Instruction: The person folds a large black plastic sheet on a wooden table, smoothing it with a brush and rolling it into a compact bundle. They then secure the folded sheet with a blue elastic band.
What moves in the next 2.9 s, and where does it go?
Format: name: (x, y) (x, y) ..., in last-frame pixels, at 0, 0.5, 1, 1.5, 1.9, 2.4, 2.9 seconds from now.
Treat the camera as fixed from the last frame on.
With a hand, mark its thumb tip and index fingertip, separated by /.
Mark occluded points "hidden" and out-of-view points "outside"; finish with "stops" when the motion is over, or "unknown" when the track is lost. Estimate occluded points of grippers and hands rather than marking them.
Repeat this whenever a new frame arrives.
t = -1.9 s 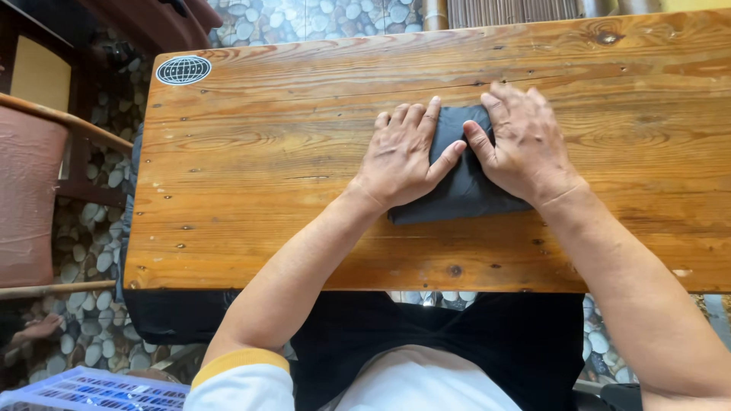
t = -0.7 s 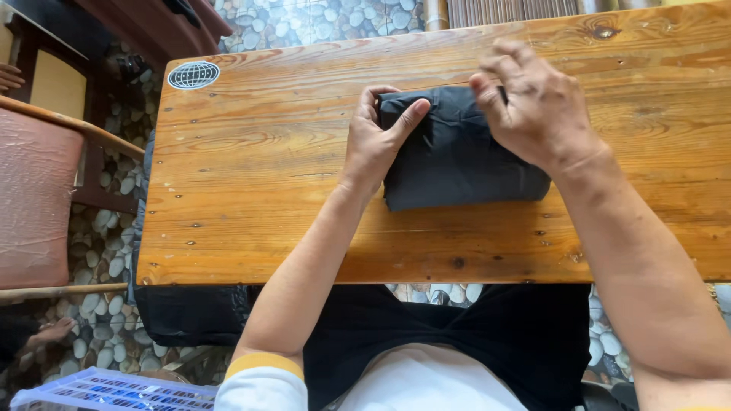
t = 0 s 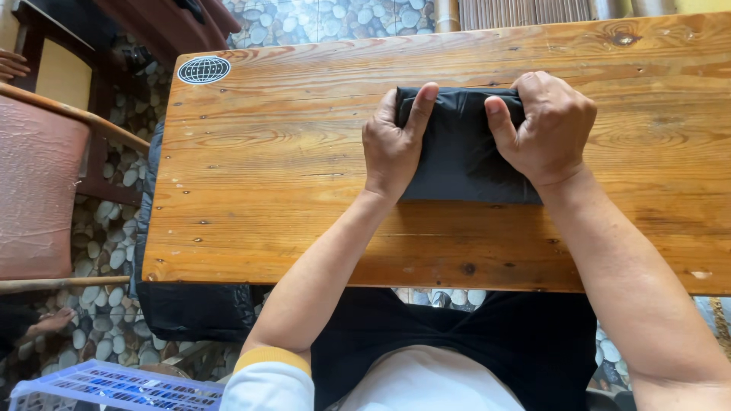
folded black plastic sheet: (471, 146) (480, 154) (471, 140) (456, 141) (459, 137) (458, 138) (451, 135)
left hand: (430, 94)/(410, 124) (419, 99)/(404, 126) (431, 151)/(413, 141) (441, 131)/(405, 77) (446, 136)/(403, 94) (443, 131)/(404, 94) (413, 126)/(403, 87)
right hand: (492, 99)/(523, 108) (431, 97)/(473, 109) (420, 79)/(461, 99) (415, 78)/(424, 99) (411, 74)/(428, 85) (425, 96)/(434, 81) (408, 127)/(404, 92)

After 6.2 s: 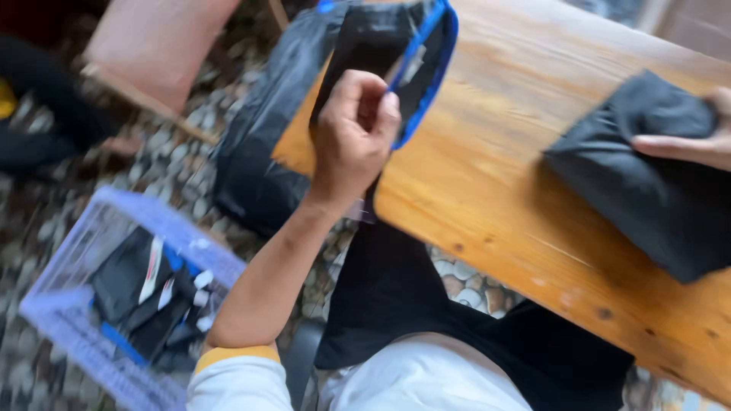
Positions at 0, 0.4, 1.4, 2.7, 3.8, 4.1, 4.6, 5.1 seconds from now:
folded black plastic sheet: (651, 174) (669, 182) (649, 191) (655, 183) (642, 195) (648, 202) (662, 179) (684, 169)
black pouch with blue zipper: (383, 63) (471, 101) (479, 98) (546, 52) (546, 45) (580, 40) (675, 32) outside
left hand: (385, 94)/(380, 98) (525, 147)/(514, 132) (565, 79)/(556, 66) (649, 60)/(621, 75) (639, 80)/(656, 69) (670, 111)/(709, 101) (617, 105)/(602, 90) (674, 136)/(645, 92)
right hand: (644, 141)/(674, 137) (660, 142)/(676, 131) (680, 139)/(677, 151) (651, 144)/(669, 105) (642, 142)/(674, 57) (668, 138)/(676, 92) (715, 124)/outside outside

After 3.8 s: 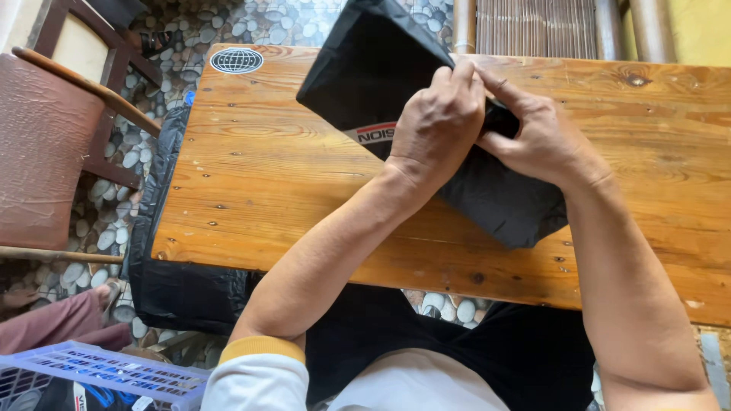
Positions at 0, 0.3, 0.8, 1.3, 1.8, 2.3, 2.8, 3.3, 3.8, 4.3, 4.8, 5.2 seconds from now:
folded black plastic sheet: (497, 177) (506, 181) (506, 159) (513, 148) (511, 180) (510, 194) (515, 155) (538, 161) (524, 166) (544, 141) (530, 152) (514, 143)
black pouch with blue zipper: (375, 80) (392, 71) (460, 45) (515, 45) (553, 66) (550, 80) (484, 43) (437, 73) (426, 101) (520, 42) (527, 60) (506, 55)
left hand: (454, 86)/(464, 75) (484, 105)/(501, 92) (442, 113)/(437, 100) (486, 127)/(465, 94) (503, 161)/(491, 118) (499, 174)/(488, 128) (472, 127)/(457, 104) (519, 124)/(558, 63) (509, 147)/(521, 115) (487, 87)/(434, 52) (500, 128)/(490, 95) (487, 120)/(469, 88)
right hand: (477, 135)/(471, 63) (496, 125)/(487, 88) (520, 105)/(548, 58) (548, 97)/(599, 66) (558, 138)/(612, 120) (536, 183)/(546, 138) (516, 131)/(536, 113) (533, 147)/(558, 121) (503, 148)/(526, 123) (543, 114)/(577, 88) (542, 114)/(588, 88) (527, 146)/(569, 86)

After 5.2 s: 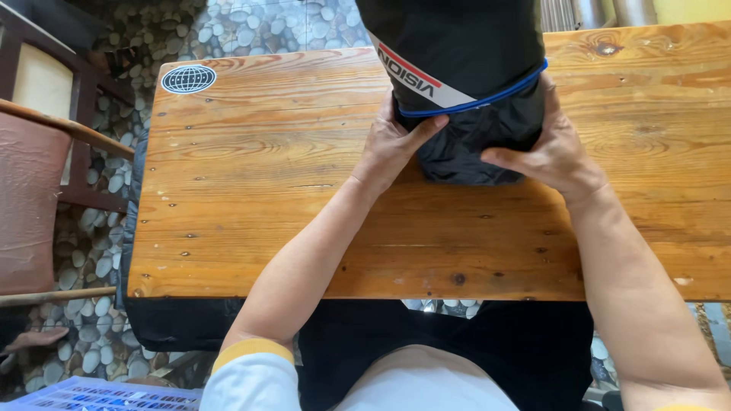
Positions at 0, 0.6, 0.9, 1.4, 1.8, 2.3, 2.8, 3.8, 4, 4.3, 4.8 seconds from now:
folded black plastic sheet: (477, 137) (480, 147) (516, 124) (516, 131) (502, 143) (517, 134) (517, 147) (499, 149) (512, 147) (530, 149) (525, 158)
black pouch with blue zipper: (457, 46) (454, 48) (472, 39) (405, 98) (405, 103) (449, 68) (493, 61) (491, 63) (489, 63) (458, 85) (430, 121)
left hand: (444, 118)/(425, 83) (439, 131)/(424, 97) (449, 131)/(408, 140) (474, 130)/(483, 82) (490, 135)/(487, 101) (494, 124)/(482, 59) (474, 133)/(464, 89) (472, 127)/(463, 97) (474, 141)/(454, 124) (502, 143)/(537, 51) (493, 150)/(493, 110)
right hand: (491, 139)/(528, 70) (468, 134)/(499, 99) (521, 115)/(547, 88) (513, 155)/(520, 84) (494, 127)/(503, 99) (511, 105)/(522, 73) (551, 84)/(567, 81) (508, 122)/(543, 86) (518, 127)/(540, 99) (520, 148)/(536, 96) (519, 153)/(523, 121)

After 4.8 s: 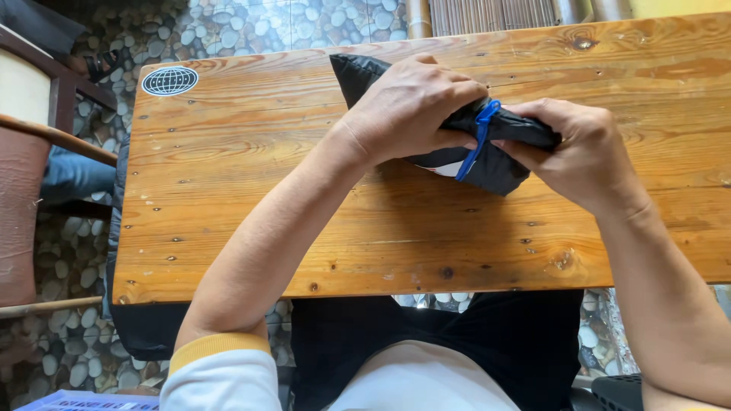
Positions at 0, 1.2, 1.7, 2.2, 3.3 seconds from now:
folded black plastic sheet: (505, 152) (482, 70) (487, 71) (462, 95) (458, 106)
black pouch with blue zipper: (411, 118) (446, 142) (439, 141) (429, 160) (434, 167)
left hand: (474, 145)/(473, 105) (424, 102)/(422, 88) (416, 105)/(412, 77) (441, 137)/(431, 44) (429, 90)/(412, 84)
right hand: (499, 146)/(501, 115) (506, 109)/(538, 64) (504, 138)/(512, 77) (488, 147)/(514, 71) (484, 135)/(489, 120)

